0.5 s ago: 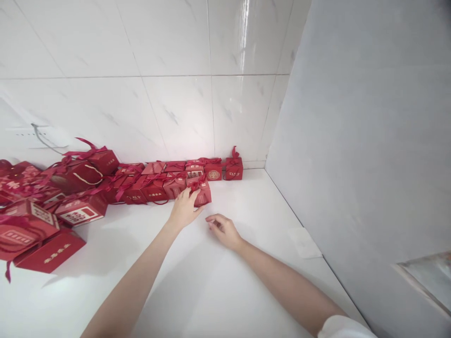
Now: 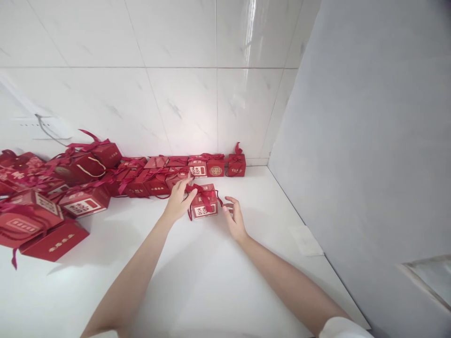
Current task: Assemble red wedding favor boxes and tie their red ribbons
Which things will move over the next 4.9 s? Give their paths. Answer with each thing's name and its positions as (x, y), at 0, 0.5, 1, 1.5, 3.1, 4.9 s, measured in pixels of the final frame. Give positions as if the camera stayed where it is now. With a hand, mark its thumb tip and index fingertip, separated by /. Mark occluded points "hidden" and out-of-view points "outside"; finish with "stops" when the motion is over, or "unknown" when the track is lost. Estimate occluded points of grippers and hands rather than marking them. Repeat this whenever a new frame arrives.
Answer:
small red favor box with ribbon bow: (204, 202) (203, 214) (201, 211) (199, 210) (192, 212) (192, 212)
left hand: (195, 189)/(194, 180) (195, 197)/(194, 196) (194, 203)/(200, 204) (191, 204)/(199, 204) outside unknown
right hand: (225, 207)/(227, 199) (220, 179)/(218, 180) (188, 238)/(177, 224) (185, 236)/(178, 229) (206, 222)/(219, 232) (221, 216)/(221, 215)

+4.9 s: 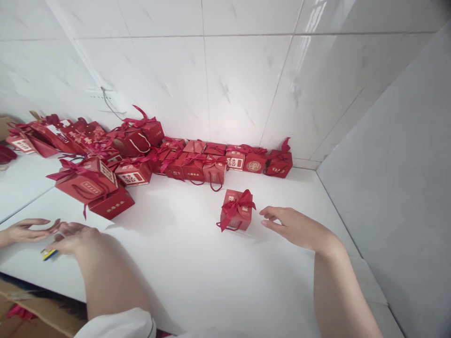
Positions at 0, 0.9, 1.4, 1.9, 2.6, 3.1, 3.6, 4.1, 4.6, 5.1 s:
yellow and blue snack packets: hidden (74, 223) (214, 211) (239, 222) (250, 230) (249, 228) (248, 227) (242, 232) (236, 222) (233, 216)
right hand: (264, 220)/(260, 217) (264, 222)/(259, 218) (242, 239)/(236, 240) (251, 229)/(243, 226) (274, 222)/(264, 222) (273, 218)/(261, 217) (272, 217)/(262, 220) (272, 220)/(264, 220) stops

